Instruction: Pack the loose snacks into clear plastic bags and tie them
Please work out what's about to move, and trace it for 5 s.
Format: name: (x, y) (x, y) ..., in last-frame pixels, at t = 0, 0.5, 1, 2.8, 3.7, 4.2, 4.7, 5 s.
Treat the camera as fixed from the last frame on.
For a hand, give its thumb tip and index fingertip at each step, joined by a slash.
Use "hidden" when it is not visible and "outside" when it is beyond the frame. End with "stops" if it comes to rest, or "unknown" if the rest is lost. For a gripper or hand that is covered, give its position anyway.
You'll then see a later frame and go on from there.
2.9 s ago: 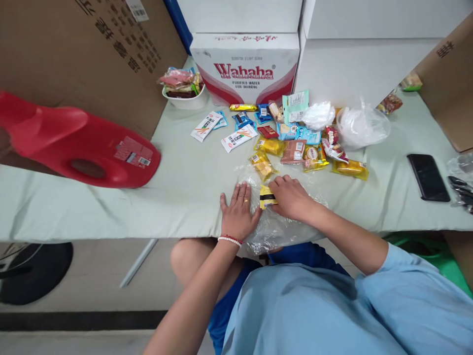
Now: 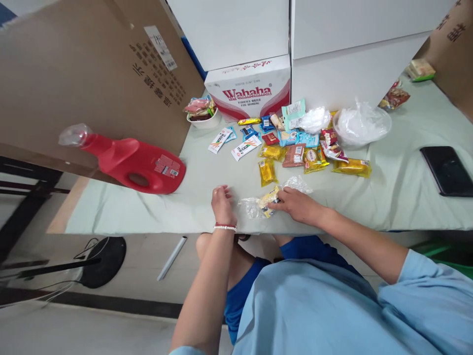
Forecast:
yellow snack packet with black stripe: (271, 200) (269, 200) (274, 196) (417, 128) (408, 96) (405, 85) (408, 86) (411, 87)
clear plastic bag: (272, 201) (269, 202) (285, 196) (417, 128) (408, 96) (405, 85) (408, 86) (411, 87)
left hand: (222, 187)/(230, 186) (254, 210)/(247, 214) (278, 211)/(281, 197) (267, 211)/(274, 210) (265, 207)/(269, 205) (265, 207)/(269, 206) stops
right hand: (283, 204)/(266, 206) (283, 204)/(268, 204) (297, 189)/(289, 187) (418, 137)/(420, 138) unknown

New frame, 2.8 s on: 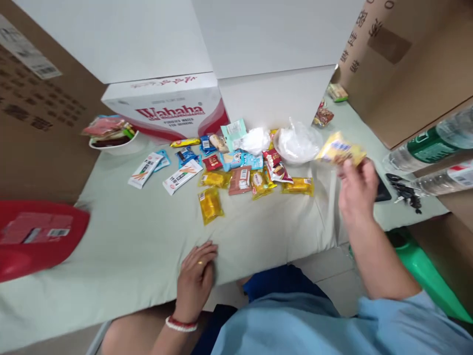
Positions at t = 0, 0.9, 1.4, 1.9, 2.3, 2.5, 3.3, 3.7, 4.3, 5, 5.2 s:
yellow snack packet with black stripe: (341, 152) (332, 119) (328, 107) (331, 109) stops
clear plastic bag: (341, 152) (332, 118) (328, 107) (331, 109) stops
clear plastic bag: hidden (255, 142) (255, 142) (255, 142) (256, 143) (254, 128) (254, 237) (253, 250) (287, 216) (247, 253) (253, 252)
crumpled plastic bag: hidden hidden hidden hidden hidden hidden hidden hidden (254, 163) (244, 172) (244, 172)
left hand: (213, 261)/(222, 258) (211, 254)/(216, 252) (211, 255)/(216, 252) (211, 257)/(217, 253) (211, 259)/(218, 252) (212, 260)/(219, 253) (252, 243)/(247, 242) (246, 249)/(240, 255) (243, 187)/(239, 192) (245, 262)/(241, 255) (243, 264)/(240, 264)

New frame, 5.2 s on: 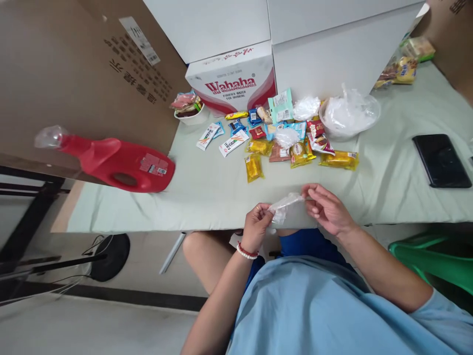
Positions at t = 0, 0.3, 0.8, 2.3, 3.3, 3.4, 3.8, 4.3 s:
clear plastic bag: (285, 207) (292, 203) (296, 202) (282, 208) (274, 207) (274, 207) (286, 208) (287, 202)
left hand: (277, 209)/(273, 212) (283, 210)/(278, 219) (297, 214)/(289, 199) (267, 196)/(269, 206) (246, 200)/(238, 200) (246, 203)/(241, 198) (261, 197)/(263, 203) (259, 197)/(269, 186)
right hand: (305, 195)/(302, 191) (300, 200)/(302, 200) (301, 194)/(306, 201) (301, 197)/(302, 202) (295, 207)/(302, 209) (297, 205)/(303, 207) (306, 203)/(312, 205) (285, 202)/(286, 174)

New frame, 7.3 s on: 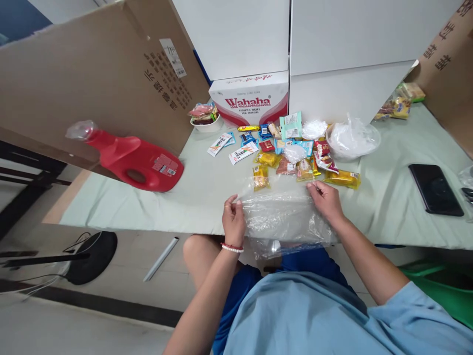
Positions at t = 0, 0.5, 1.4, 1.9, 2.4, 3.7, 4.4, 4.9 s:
clear plastic bag: (285, 217) (295, 212) (284, 212) (279, 210) (280, 210) (281, 218) (291, 217) (291, 220)
dark blue snack packet: (247, 137) (247, 137) (247, 137) (246, 139) hidden (274, 204) (278, 203) (278, 203)
dark blue snack packet: (265, 131) (265, 131) (265, 131) (263, 131) (261, 130) (280, 205) (290, 205) (291, 204)
golden cake packet: (343, 178) (347, 179) (335, 188) stops
left hand: (239, 200)/(237, 197) (268, 210)/(265, 197) (259, 211)/(260, 196) (259, 211)/(259, 196) (259, 211)/(258, 196) (261, 213)/(259, 196) (258, 213)/(259, 198) (251, 216)/(258, 206)
right hand: (308, 184)/(312, 195) (316, 182)/(316, 174) (267, 151)/(273, 153) (248, 139)/(255, 134) (258, 129)/(266, 125) (282, 209)/(275, 197) (321, 200)/(312, 190) (301, 207)/(293, 207)

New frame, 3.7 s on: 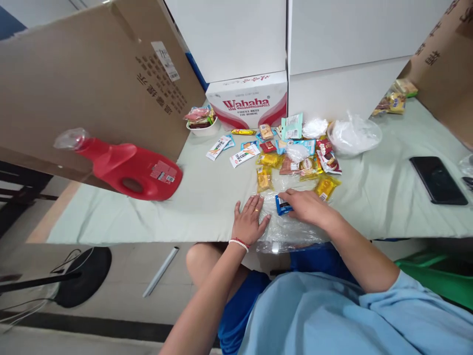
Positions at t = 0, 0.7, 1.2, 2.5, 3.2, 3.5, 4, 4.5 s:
clear plastic bag: (290, 219) (299, 217) (303, 220) (292, 204) (283, 200) (288, 197) (290, 197) (292, 196)
dark blue snack packet: (282, 205) (286, 203) (286, 203) (292, 202) (286, 202) (288, 200) (288, 200) (290, 204)
dark blue snack packet: (287, 205) (297, 205) (300, 204) (297, 205) stops
left hand: (269, 215)/(264, 198) (266, 215)/(265, 200) (259, 219)/(266, 208) (262, 194)/(262, 196) (244, 193)/(240, 192) (272, 204)/(279, 200) (278, 199)/(278, 188) (279, 195)/(282, 196)
right hand: (291, 210)/(281, 198) (329, 198)/(319, 189) (313, 206)/(303, 206) (312, 222)/(302, 225) (305, 191)/(300, 194) (304, 189)/(300, 192) (285, 190)/(287, 191) (296, 196)/(295, 198)

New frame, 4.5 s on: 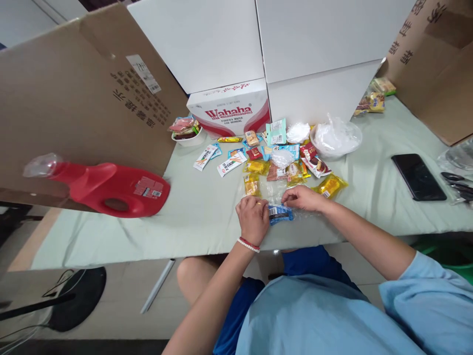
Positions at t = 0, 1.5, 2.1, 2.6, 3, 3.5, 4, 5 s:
clear plastic bag: (279, 204) (275, 205) (281, 205) (289, 212) (289, 206) (283, 214) (277, 213) (285, 213)
dark blue snack packet: (286, 214) (277, 208) (275, 213) (289, 213) (289, 212) (276, 216) (276, 214) (281, 210)
left hand: (266, 204)/(269, 204) (287, 235)/(296, 225) (259, 231)/(266, 223) (271, 225)/(277, 208) (273, 221)/(279, 208) (254, 217)/(260, 214) (265, 213)/(258, 213) (290, 235)/(295, 217)
right hand: (283, 204)/(283, 205) (277, 211)/(269, 205) (271, 214)/(267, 208) (275, 201)/(272, 192) (276, 190)/(274, 191) (281, 221)/(269, 219) (277, 220)/(272, 219) (296, 207)/(292, 206)

